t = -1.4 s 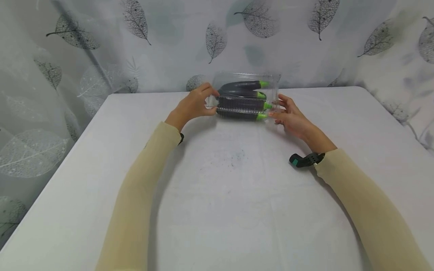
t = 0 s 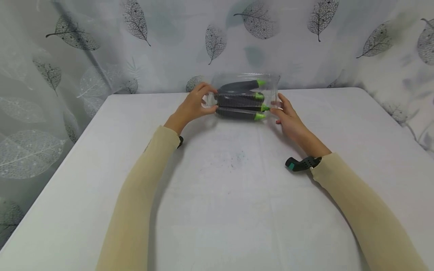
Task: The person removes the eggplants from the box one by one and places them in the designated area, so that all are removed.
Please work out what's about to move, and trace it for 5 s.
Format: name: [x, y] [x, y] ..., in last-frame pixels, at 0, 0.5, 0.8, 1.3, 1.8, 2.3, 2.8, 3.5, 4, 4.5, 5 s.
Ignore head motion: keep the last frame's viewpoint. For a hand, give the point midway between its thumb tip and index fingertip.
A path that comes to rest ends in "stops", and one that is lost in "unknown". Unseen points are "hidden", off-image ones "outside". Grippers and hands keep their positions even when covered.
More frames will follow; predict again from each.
right hand: [278, 100] [277, 100] [278, 100] [278, 100] [279, 99] [272, 97] [262, 102] [252, 103] [246, 103] stops

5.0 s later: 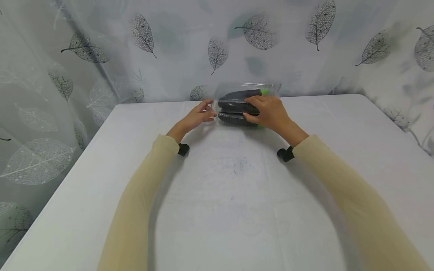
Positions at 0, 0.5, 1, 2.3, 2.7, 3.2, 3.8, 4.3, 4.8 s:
clear plastic clamshell box: [245, 105] [245, 105] [245, 103] [247, 96] [249, 86] stops
right hand: [247, 108] [247, 108] [250, 102] [277, 77] [284, 75] [279, 85] [273, 96] [261, 106] [255, 109]

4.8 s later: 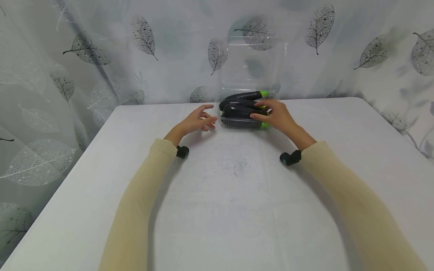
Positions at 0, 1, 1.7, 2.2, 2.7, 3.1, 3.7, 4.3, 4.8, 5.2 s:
dark purple eggplant with green stem: [247, 112] [247, 112] [248, 107] [246, 105] [246, 106] [246, 108] [247, 113] [246, 119] [245, 126] [247, 132]
right hand: [255, 112] [254, 113] [255, 108] [254, 107] [254, 108] [254, 110] [256, 115] [255, 121] [255, 128] [256, 132]

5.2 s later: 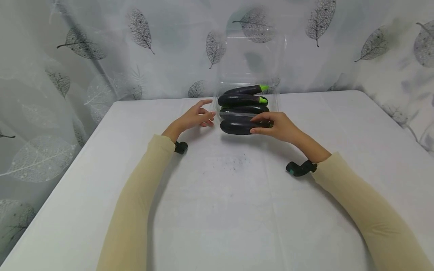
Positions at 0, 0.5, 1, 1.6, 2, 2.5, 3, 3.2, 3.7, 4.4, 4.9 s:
right hand: [255, 127] [254, 130] [255, 130] [259, 129] [260, 127] [266, 130] [267, 129] [268, 130] [274, 131] [276, 125] [266, 114]

